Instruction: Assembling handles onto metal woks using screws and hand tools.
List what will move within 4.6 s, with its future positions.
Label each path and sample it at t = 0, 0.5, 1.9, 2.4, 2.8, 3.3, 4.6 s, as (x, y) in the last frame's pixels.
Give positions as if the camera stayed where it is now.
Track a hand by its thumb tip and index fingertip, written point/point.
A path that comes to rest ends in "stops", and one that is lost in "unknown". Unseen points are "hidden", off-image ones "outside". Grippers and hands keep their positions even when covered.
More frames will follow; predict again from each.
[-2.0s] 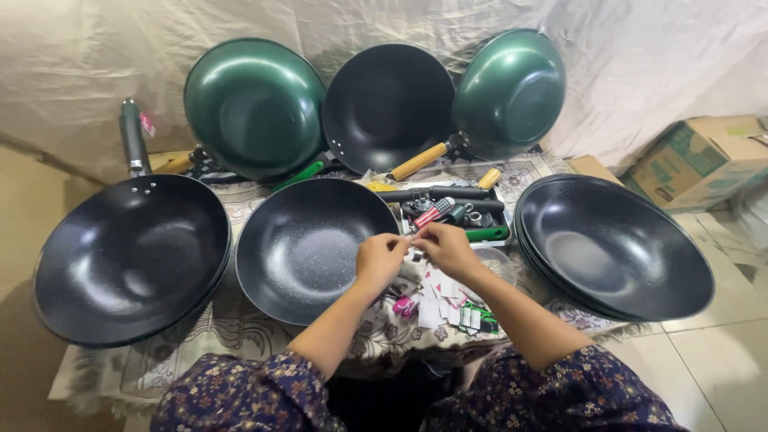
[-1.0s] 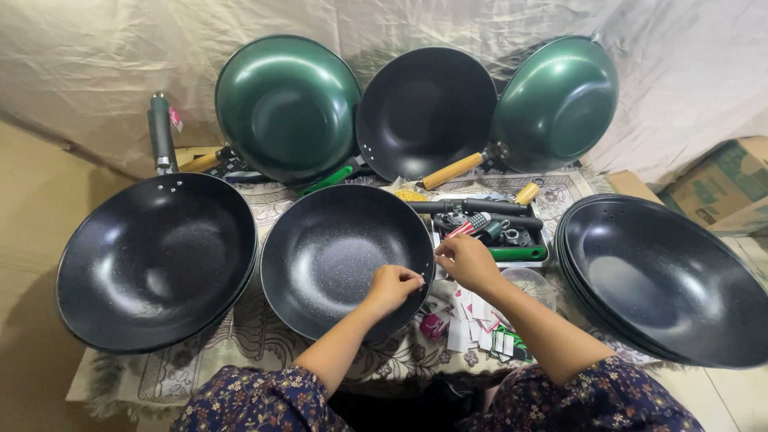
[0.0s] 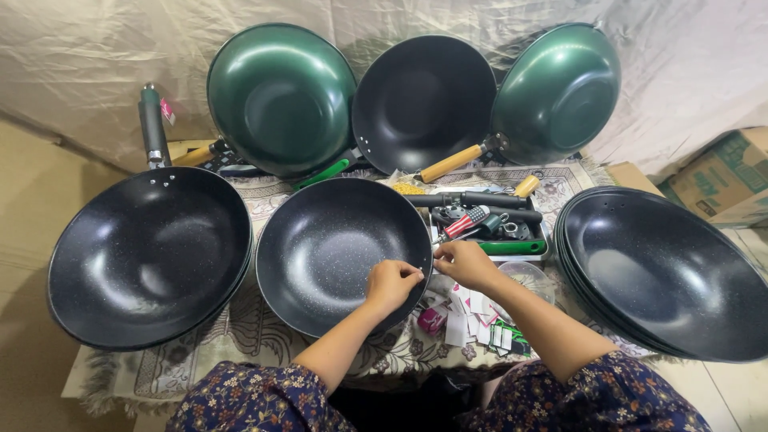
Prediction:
left hand: (418, 275)/(419, 274) (414, 288)/(419, 279) (507, 298)/(504, 294) (506, 298)/(501, 296) (505, 298)/(499, 298) (508, 297)/(500, 299) (428, 266)/(430, 264)
right hand: (435, 265)/(433, 260) (436, 267)/(433, 261) (510, 286)/(514, 285) (511, 288)/(513, 288) (513, 283)/(513, 290) (516, 282)/(514, 288) (432, 260)/(432, 260)

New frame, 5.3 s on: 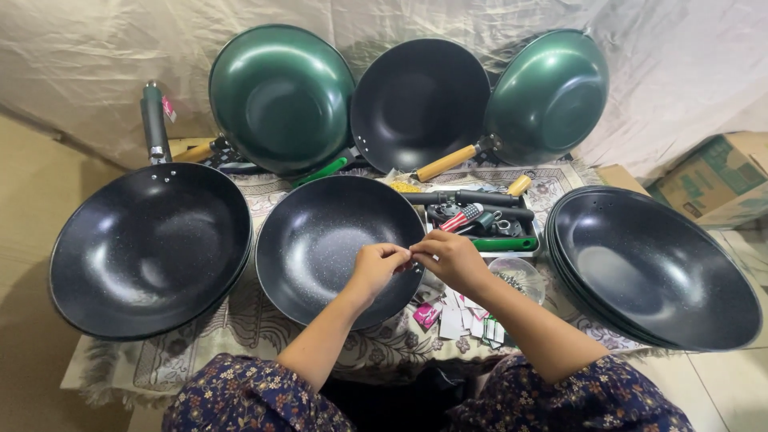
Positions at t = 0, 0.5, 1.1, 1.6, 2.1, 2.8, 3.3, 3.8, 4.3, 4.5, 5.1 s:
black speckled wok with metal handle bracket: (340, 252) (342, 253) (341, 252) (333, 241) (326, 236) (322, 236) (323, 236) (323, 237) (323, 237) (324, 236) (336, 238)
small metal nut: (412, 250) (428, 249) (433, 247) (459, 206) (400, 230) (388, 230) (388, 231) (389, 231) (390, 233) (390, 233) (383, 231)
left hand: (408, 255)/(413, 256) (419, 280)/(415, 265) (422, 289)/(414, 281) (408, 257)/(405, 249) (392, 242)/(389, 229) (384, 242)/(382, 228) (385, 244)/(385, 229) (385, 245)/(385, 231) (385, 247)/(385, 232) (383, 246)/(384, 231) (373, 242)/(379, 230)
right hand: (413, 255)/(413, 251) (429, 252)/(431, 249) (435, 251)/(436, 248) (458, 209)/(461, 204) (400, 233)/(402, 223) (387, 233)/(387, 227) (387, 234)/(390, 225) (390, 236)/(393, 225) (391, 237)/(391, 233) (392, 235)/(391, 229) (386, 233)/(386, 227)

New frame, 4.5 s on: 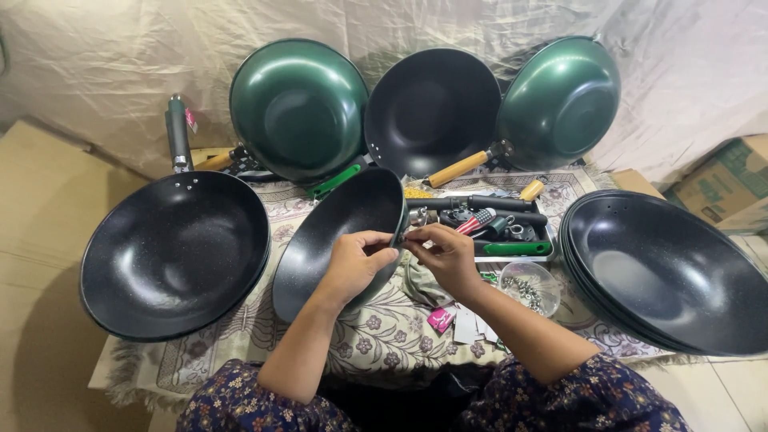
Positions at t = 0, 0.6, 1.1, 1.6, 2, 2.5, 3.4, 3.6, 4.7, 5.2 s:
black speckled wok with metal handle bracket: (340, 244) (352, 245) (353, 245) (353, 245) (352, 245) (354, 245) (359, 236) (358, 236) (353, 238) (350, 236)
small metal nut: (404, 240) (398, 238) (399, 239) (401, 240) (399, 238) (402, 241) (396, 227) stops
left hand: (398, 253)/(399, 239) (388, 248)/(394, 237) (391, 251)/(396, 240) (393, 253)/(397, 242) (392, 252)/(397, 240) (395, 253)/(399, 241) (384, 240)/(390, 228) stops
right hand: (406, 242)/(405, 236) (401, 240)/(401, 234) (399, 240)/(402, 233) (402, 241)/(402, 233) (402, 237)/(401, 237) (402, 240)/(402, 238) (398, 227)/(397, 224) stops

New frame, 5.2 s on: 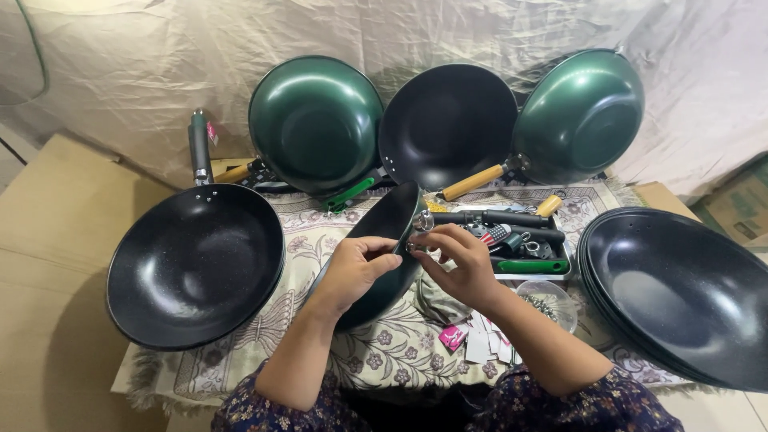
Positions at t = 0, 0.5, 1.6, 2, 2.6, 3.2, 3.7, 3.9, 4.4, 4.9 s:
left hand: (401, 260)/(407, 247) (402, 260)/(407, 248) (402, 261)/(408, 250) (404, 263)/(408, 250) (403, 263)/(409, 250) (405, 262)/(410, 249) (401, 264)/(407, 251) (402, 264)/(407, 250) (406, 264)/(412, 251) (431, 277)/(433, 262)
right hand: (416, 249)/(413, 241) (416, 251)/(415, 246) (419, 250)/(415, 248) (419, 251)/(420, 249) (416, 252)/(413, 248) (415, 253)/(416, 248) (412, 250)/(409, 247) (414, 251)/(413, 248) (417, 251)/(420, 248) (450, 224)/(446, 231)

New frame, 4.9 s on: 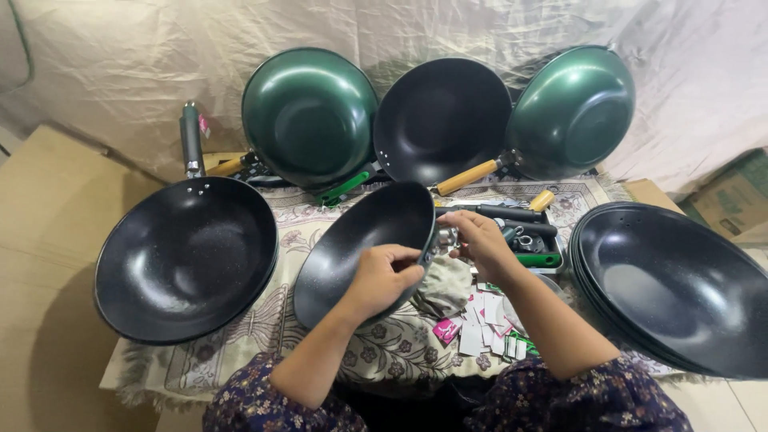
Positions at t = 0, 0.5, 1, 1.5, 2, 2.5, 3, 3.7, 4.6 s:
black speckled wok with metal handle bracket: (365, 256) (370, 266) (367, 271) stops
left hand: (424, 268)/(426, 253) (443, 303)/(443, 290) (444, 326)/(434, 307) (473, 288)/(463, 273) (515, 303)/(514, 297) (513, 295)/(507, 301) (517, 298)/(512, 302) (501, 270)/(508, 264) (425, 266)/(424, 264)
right hand: (443, 216)/(438, 223) (448, 257)/(453, 248) (446, 275)/(451, 266) (483, 265)/(483, 256) (523, 296)/(524, 296) (528, 294)/(526, 301) (525, 292)/(526, 300) (510, 265)/(519, 263) (431, 263)/(425, 262)

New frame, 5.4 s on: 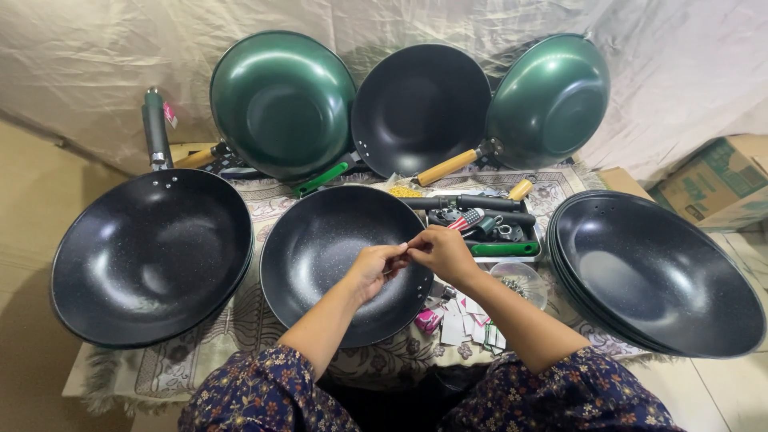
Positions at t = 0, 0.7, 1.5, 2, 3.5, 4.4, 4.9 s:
small silver screw: (406, 248) (413, 253) (426, 277) (425, 278) (423, 277) (425, 277) hidden
left hand: (407, 245)/(407, 250) (414, 250)/(413, 256) (426, 275)/(419, 277) (424, 278)/(420, 277) (423, 277)/(418, 276) (415, 283)/(422, 279) (421, 290)/(425, 275)
right hand: (411, 251)/(410, 244) (415, 254)/(418, 252) (440, 263)/(444, 266) (441, 279)/(437, 277) (434, 280)/(433, 281) (435, 281)/(433, 282) (447, 282)/(441, 277)

